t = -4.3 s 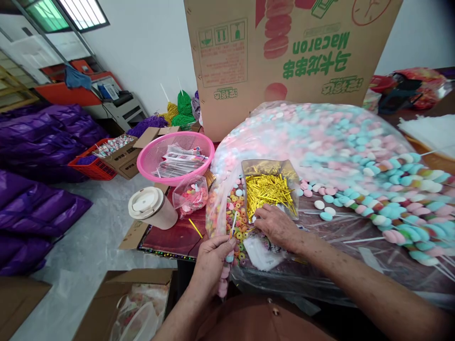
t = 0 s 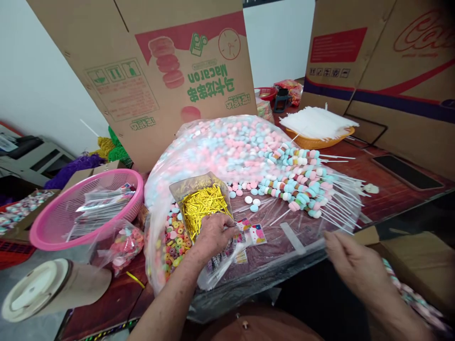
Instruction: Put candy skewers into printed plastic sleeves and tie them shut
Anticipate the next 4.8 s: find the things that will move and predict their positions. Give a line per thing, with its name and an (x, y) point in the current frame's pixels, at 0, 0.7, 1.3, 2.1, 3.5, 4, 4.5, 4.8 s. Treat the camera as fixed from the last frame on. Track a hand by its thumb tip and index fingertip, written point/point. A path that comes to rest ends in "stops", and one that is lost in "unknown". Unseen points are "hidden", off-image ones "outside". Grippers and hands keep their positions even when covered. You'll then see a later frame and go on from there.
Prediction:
printed plastic sleeve: (233, 234) (237, 238) (224, 240) (208, 245) (190, 231) (193, 233) (207, 251) (210, 256)
pastel candy skewer: hidden hidden hidden (250, 237) (191, 230) (193, 233) (202, 252) (210, 256)
left hand: (238, 230)/(235, 232) (238, 259)/(234, 268) (210, 252)/(219, 246) (199, 247)/(207, 245) (204, 214)/(208, 234) (217, 233)/(237, 238) (210, 259)/(205, 252) (217, 250)/(221, 259)
right hand: (306, 233)/(304, 236) (243, 251)/(250, 259) (272, 207)/(282, 217) (289, 249)/(273, 242) (228, 265)/(230, 278) (228, 252)/(228, 266) (235, 249)/(246, 266) (225, 241)/(225, 239)

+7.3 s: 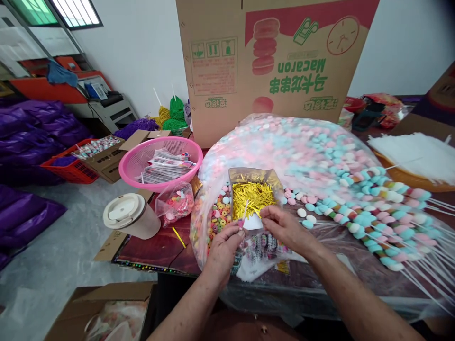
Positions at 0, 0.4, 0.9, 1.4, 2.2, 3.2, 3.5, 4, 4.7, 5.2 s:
printed plastic sleeve: (237, 252) (248, 256) (260, 261) (263, 289) (274, 248) hidden hidden hidden hidden hidden
pastel candy skewer: (237, 252) (248, 256) (260, 261) (263, 289) (274, 248) hidden hidden hidden hidden hidden
gold twist tie: hidden (263, 234) (259, 236) (276, 256) hidden hidden hidden hidden hidden hidden
printed plastic sleeve: hidden hidden hidden hidden hidden hidden (295, 241) (277, 224) (300, 237) (303, 243)
left hand: (246, 232)/(248, 232) (255, 232)/(255, 231) (269, 244)/(275, 252) (280, 265)/(277, 267) (228, 217)/(258, 232) (322, 262)/(315, 253) (292, 237)/(288, 237) (276, 233)/(272, 231) (299, 231)/(298, 233) (302, 250)/(298, 249)
right hand: (263, 220)/(259, 220) (267, 240)/(266, 230) (268, 240)/(262, 216) (280, 265)/(282, 280) (276, 245)/(275, 259) unknown

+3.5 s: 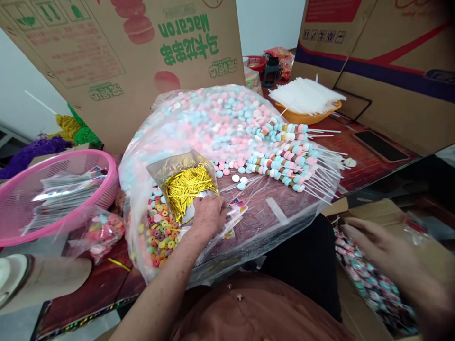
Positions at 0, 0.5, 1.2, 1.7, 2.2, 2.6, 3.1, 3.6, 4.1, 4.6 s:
printed plastic sleeve: (230, 212) (211, 205) (221, 212) (224, 215) (218, 215) (213, 182) (172, 192) (214, 217) (201, 220) (199, 221)
printed plastic sleeve: hidden hidden hidden hidden (188, 290) (172, 257) stops
left hand: (227, 210)/(225, 212) (212, 214)/(210, 214) (218, 207)/(222, 207) (223, 222)/(224, 222) (212, 217)/(215, 219) (204, 192)/(208, 192) (162, 208)/(160, 213) (214, 229)/(214, 233) (192, 228)/(201, 227) (187, 226)/(196, 224)
right hand: (326, 226)/(324, 220) (221, 201)/(224, 207) (229, 200)/(229, 203) (229, 212)/(237, 221) (223, 210)/(225, 214) (223, 211)/(232, 219) (180, 238)/(175, 239) (220, 215)/(222, 224) (284, 166)/(282, 170) (285, 204)/(270, 203)

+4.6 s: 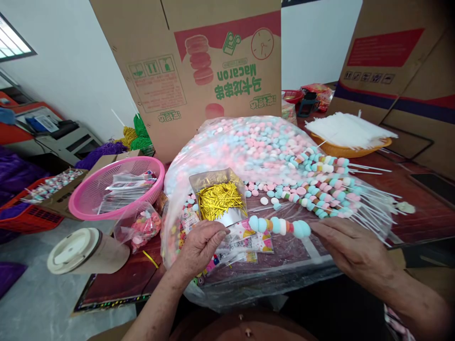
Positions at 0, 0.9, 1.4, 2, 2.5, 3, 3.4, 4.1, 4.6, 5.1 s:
printed plastic sleeve: (233, 231) (237, 226) (244, 232) (240, 225) (238, 229) (239, 230) (242, 230) (233, 222) (230, 216) (233, 216)
mostly blue candy skewer: (279, 226) (285, 232) (288, 236) (297, 232) (280, 240) (279, 243) (269, 240) (263, 240) (285, 215) (269, 229)
left hand: (223, 233)/(230, 234) (228, 226)/(231, 230) (234, 231)/(238, 235) (228, 225)/(232, 228) (230, 225)/(229, 229) (231, 226)/(233, 227) (236, 216)/(231, 222) (234, 215)/(226, 220) (223, 208)/(220, 215) (221, 210)/(220, 216)
right hand: (324, 234)/(307, 230) (327, 245)/(312, 237) (328, 254)/(316, 250) (329, 251)/(318, 244) (320, 256)/(305, 250) (316, 258)/(305, 258) (300, 256)/(290, 253) (295, 261)/(284, 258) (302, 245)/(295, 244) (299, 253)/(288, 244)

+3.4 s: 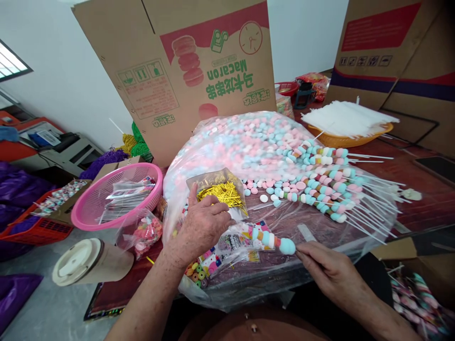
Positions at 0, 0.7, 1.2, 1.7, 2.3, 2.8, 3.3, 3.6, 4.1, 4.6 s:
printed plastic sleeve: (240, 232) (230, 224) (227, 218) (230, 218) (230, 221) (231, 219) (231, 223) (230, 220) (234, 232) (224, 217)
mostly blue candy skewer: (269, 240) (263, 240) (283, 214) (268, 228) (266, 236) (269, 234) (281, 223) (273, 230) (270, 243) (252, 235)
left hand: (232, 218)/(228, 224) (230, 217)/(224, 223) (219, 211)/(217, 218) (217, 214)/(217, 219) (221, 215)/(215, 225) (224, 216)/(215, 227) (219, 221)/(218, 229) (218, 220)/(219, 229) (225, 225)/(225, 232) (220, 202)/(200, 184)
right hand: (300, 255)/(290, 252) (295, 260)/(285, 258) (301, 243)/(295, 242) (299, 252)/(287, 243) (302, 255)/(287, 245) (306, 254)/(292, 246) (313, 247)/(302, 240) (307, 252)/(294, 242) (308, 255)/(296, 255) (279, 249)/(273, 257)

